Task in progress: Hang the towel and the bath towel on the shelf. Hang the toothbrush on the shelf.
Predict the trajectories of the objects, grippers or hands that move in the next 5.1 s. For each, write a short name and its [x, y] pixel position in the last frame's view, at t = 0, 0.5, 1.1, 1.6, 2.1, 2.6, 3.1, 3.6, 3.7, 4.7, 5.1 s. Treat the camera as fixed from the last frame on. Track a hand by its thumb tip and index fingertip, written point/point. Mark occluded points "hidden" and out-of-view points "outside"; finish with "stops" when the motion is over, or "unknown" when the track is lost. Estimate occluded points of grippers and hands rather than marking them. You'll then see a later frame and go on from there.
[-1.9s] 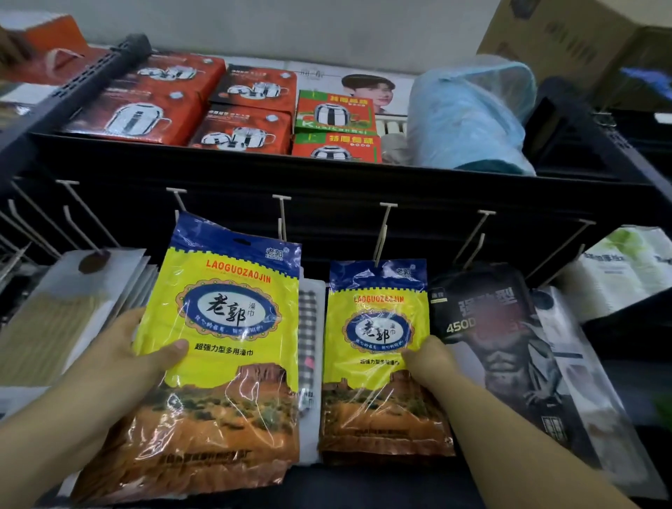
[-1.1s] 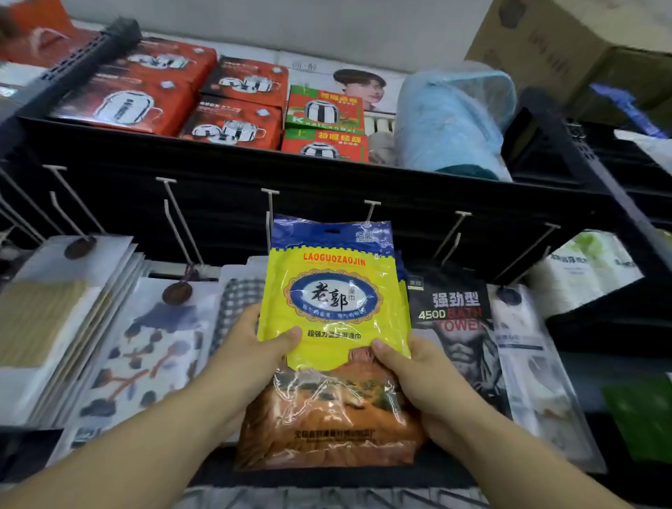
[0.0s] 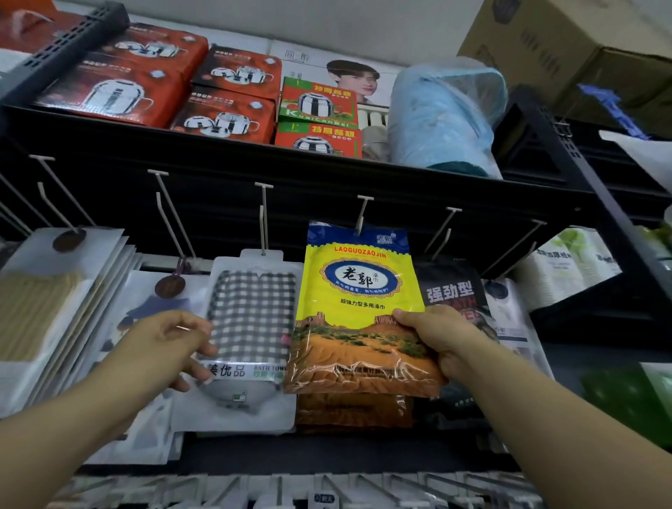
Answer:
yellow and blue bath towel packet: [359, 310] [357, 333] [354, 335] [311, 350] stops
left hand: [203, 334]/[213, 333] [175, 345]/[178, 356] [162, 348]/[169, 357] unknown
right hand: [386, 313]/[396, 324] [382, 337]/[396, 341] [383, 353]/[412, 332] unknown

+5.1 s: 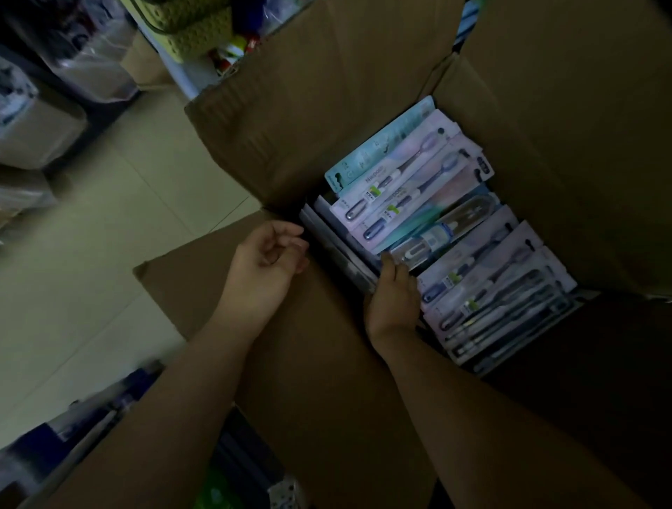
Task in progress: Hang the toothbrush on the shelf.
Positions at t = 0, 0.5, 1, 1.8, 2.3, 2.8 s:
pink floral bath towel packet: [338, 255] [347, 261] [571, 208] hidden hidden hidden
left hand: [296, 241]/[304, 233] [304, 241]/[309, 233] [487, 233]/[450, 207] unknown
right hand: [382, 293]/[388, 249] [378, 296]/[386, 290] [616, 308]/[576, 266] unknown

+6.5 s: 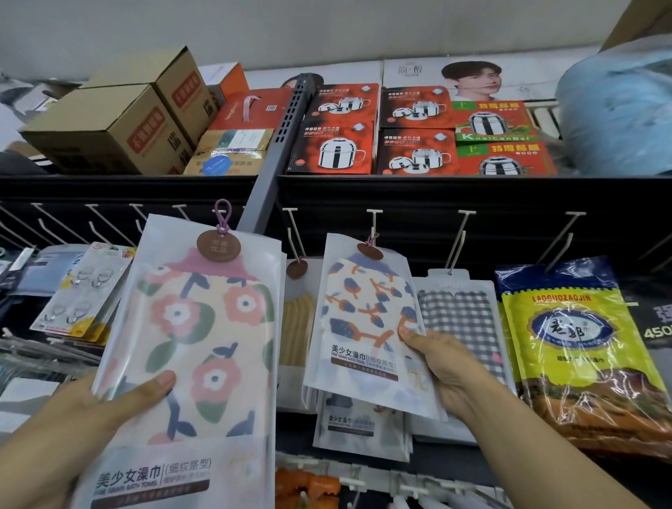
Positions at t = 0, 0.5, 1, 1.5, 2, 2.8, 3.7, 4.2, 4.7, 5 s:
blue floral bath towel packet: [370, 323] [371, 360] [367, 367] [374, 416] [374, 416] [374, 416] hidden hidden hidden hidden
pink floral bath towel packet: hidden [215, 365] [257, 369] [344, 376] [376, 326] [372, 316] [369, 368] [380, 318] stops
brown leaf-print bath towel packet: hidden hidden hidden hidden [258, 359] [232, 351] [254, 350] [311, 358] [366, 363] [352, 394]
right hand: [392, 334]/[385, 341] [391, 368]/[401, 368] [394, 404]/[399, 415] [351, 360]/[357, 353] [385, 322]/[390, 331] [387, 312]/[392, 321] [384, 372]/[402, 376] [370, 345]/[357, 362] [399, 370]/[387, 366] [407, 380]/[387, 378]

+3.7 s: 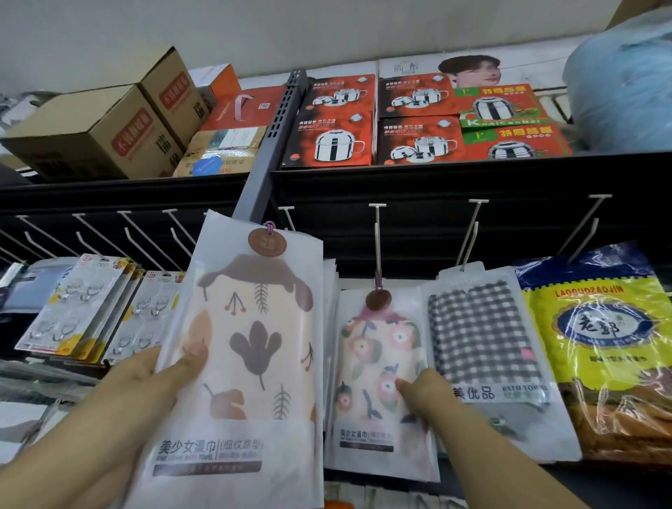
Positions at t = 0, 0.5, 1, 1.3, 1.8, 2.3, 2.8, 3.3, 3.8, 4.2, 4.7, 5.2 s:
pink floral bath towel packet: [380, 378] [394, 316] [394, 316] [394, 316] [394, 316] [394, 316] [394, 316] [394, 316] [394, 316] hidden hidden hidden
brown leaf-print bath towel packet: [248, 362] [313, 369] [376, 373] [361, 411] outside [360, 506] [347, 424] [371, 324] [372, 339] [374, 360] [379, 371] [347, 396]
left hand: [208, 346]/[220, 354] [270, 356]/[285, 370] [310, 331]/[306, 347] [330, 390]/[336, 363] outside/[317, 494] outside/[323, 458] [319, 408]/[324, 387] [306, 345]/[293, 333] [269, 375]/[273, 375] [266, 384]/[271, 384] [260, 393]/[264, 393] [220, 507]/outside
right hand: [396, 381]/[416, 385] [380, 352]/[365, 371] [415, 380]/[400, 376] [427, 392]/[401, 390] [365, 324]/[377, 350] [378, 290]/[374, 300] [399, 414]/[399, 411] [393, 343]/[388, 336] [390, 353]/[387, 350] [390, 374]/[391, 374] [401, 398]/[427, 404] [409, 504]/[419, 465]

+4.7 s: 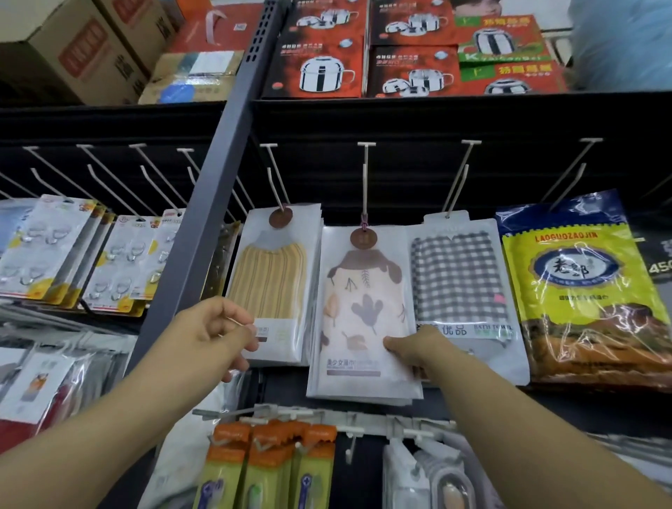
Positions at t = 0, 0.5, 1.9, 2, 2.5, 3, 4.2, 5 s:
brown leaf-print bath towel packet: [363, 312] [336, 324] hidden hidden hidden hidden hidden hidden
left hand: [248, 326]/[252, 326] [213, 424]/[218, 426] unknown
right hand: [384, 336]/[407, 341] [393, 414]/[403, 381] unknown

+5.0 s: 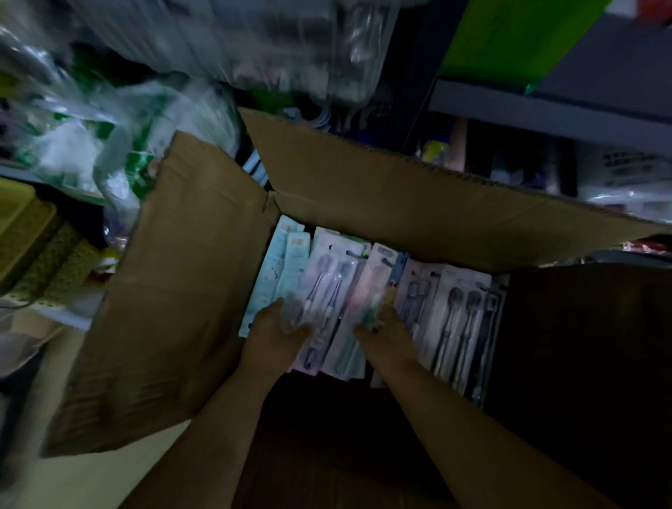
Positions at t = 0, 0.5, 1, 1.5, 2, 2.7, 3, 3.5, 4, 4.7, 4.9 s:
open cardboard box: [357, 320] [357, 320] [363, 359] [445, 418] outside outside outside outside outside outside outside
bunch of packaged toothbrushes: [368, 310] [385, 350] [388, 358] [561, 496] outside outside outside outside outside outside outside
left hand: [311, 322]/[291, 301] [94, 302]/[27, 268] [175, 312]/[161, 322] [223, 406]/[223, 403] outside outside outside outside outside outside outside
right hand: [351, 320]/[381, 304] [624, 390]/outside [613, 402]/[608, 409] outside outside outside outside outside outside outside outside

